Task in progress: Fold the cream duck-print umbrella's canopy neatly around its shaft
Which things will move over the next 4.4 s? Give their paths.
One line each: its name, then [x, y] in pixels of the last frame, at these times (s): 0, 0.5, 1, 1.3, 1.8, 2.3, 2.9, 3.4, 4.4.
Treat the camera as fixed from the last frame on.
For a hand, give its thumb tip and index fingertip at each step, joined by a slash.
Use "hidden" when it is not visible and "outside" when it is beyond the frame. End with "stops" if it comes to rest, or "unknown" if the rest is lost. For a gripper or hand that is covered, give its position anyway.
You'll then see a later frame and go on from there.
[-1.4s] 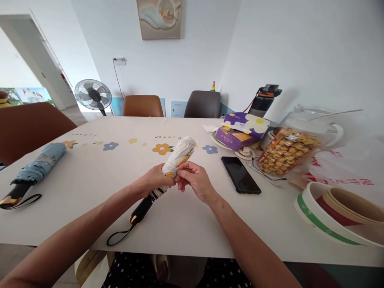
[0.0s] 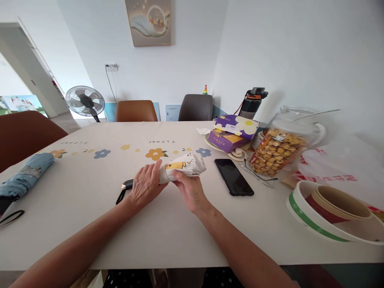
cream duck-print umbrella: [169, 172] [168, 176] [171, 174] [180, 176] [181, 173] [179, 177] [155, 164] [143, 163] [137, 156]
left hand: [165, 178]/[162, 161] [158, 181]/[161, 161] [161, 180]/[160, 168] [168, 192]/[167, 170] [164, 190]/[165, 178] [165, 196]/[165, 178] [134, 162]/[137, 159] [126, 163]/[129, 151] [138, 160]/[140, 164]
right hand: [175, 170]/[175, 158] [169, 189]/[172, 171] [183, 168]/[189, 155] [200, 165]/[199, 153] [199, 157]/[197, 150] [198, 167]/[196, 158] [198, 158]/[197, 157] [193, 160]/[193, 159] [181, 166]/[181, 165]

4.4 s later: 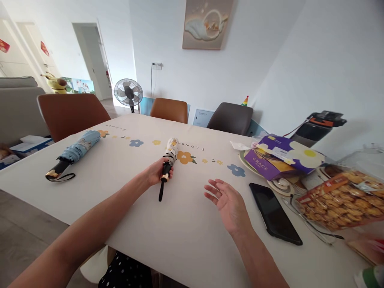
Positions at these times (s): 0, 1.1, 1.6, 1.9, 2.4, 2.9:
cream duck-print umbrella: [170, 156] [195, 168] [201, 169] [210, 169] [206, 165] [218, 173]
left hand: [170, 160]/[171, 164] [174, 178]/[176, 176] [188, 185]/[183, 183] [190, 193]/[192, 198] [180, 184]/[182, 180] [189, 195]/[181, 192]
right hand: [219, 182]/[217, 181] [200, 174]/[200, 175] [204, 178]/[205, 179] unknown

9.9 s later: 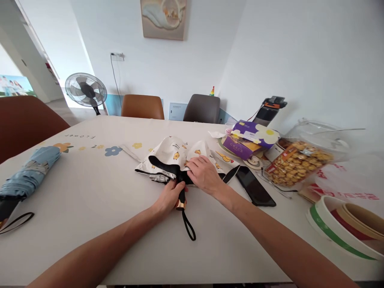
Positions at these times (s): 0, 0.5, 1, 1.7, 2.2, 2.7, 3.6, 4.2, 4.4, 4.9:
cream duck-print umbrella: [178, 160] [173, 163] [170, 163] stops
left hand: [184, 181]/[186, 188] [183, 180]/[186, 190] [183, 182]/[185, 191] [183, 182]/[184, 190] [183, 182]/[184, 191] [183, 182]/[184, 191] [183, 175]/[184, 188] [179, 175]/[181, 185] stops
right hand: [190, 169]/[186, 167] [187, 164]/[189, 170] [170, 158]/[170, 160] [176, 154]/[179, 152] [182, 152]/[183, 154] [195, 164]/[193, 166] [183, 172]/[179, 167] [185, 167]/[182, 155] [183, 157]/[180, 152] [166, 166]/[167, 170]

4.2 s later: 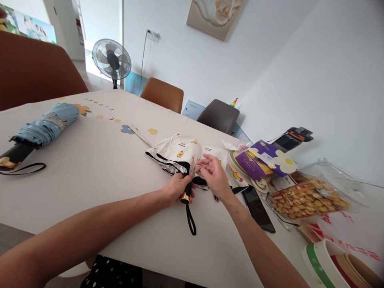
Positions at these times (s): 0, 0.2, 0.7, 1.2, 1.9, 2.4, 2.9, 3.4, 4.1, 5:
cream duck-print umbrella: [188, 158] [189, 158] [188, 160] [190, 160] [192, 161] [195, 160] [199, 164] [194, 167] [192, 168] [191, 167]
right hand: [203, 169]/[203, 156] [206, 159]/[203, 152] [183, 161]/[183, 166] [179, 151]/[176, 152] [220, 177]/[223, 172] [230, 157]/[232, 162] [186, 139]/[187, 147] [191, 141]/[187, 142] [178, 155]/[179, 156] [175, 156]/[173, 162]

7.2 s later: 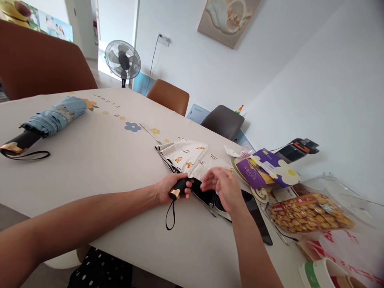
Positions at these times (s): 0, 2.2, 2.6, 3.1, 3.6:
cream duck-print umbrella: [192, 165] [205, 172] [193, 165] [186, 158] [187, 161]
left hand: [189, 174]/[192, 180] [197, 195]/[190, 197] [191, 175]/[191, 183] [186, 170]/[188, 176] [189, 175]/[190, 182]
right hand: [211, 172]/[206, 175] [196, 177]/[190, 173] [202, 171]/[201, 169] [204, 175]/[201, 167] [202, 174]/[195, 171]

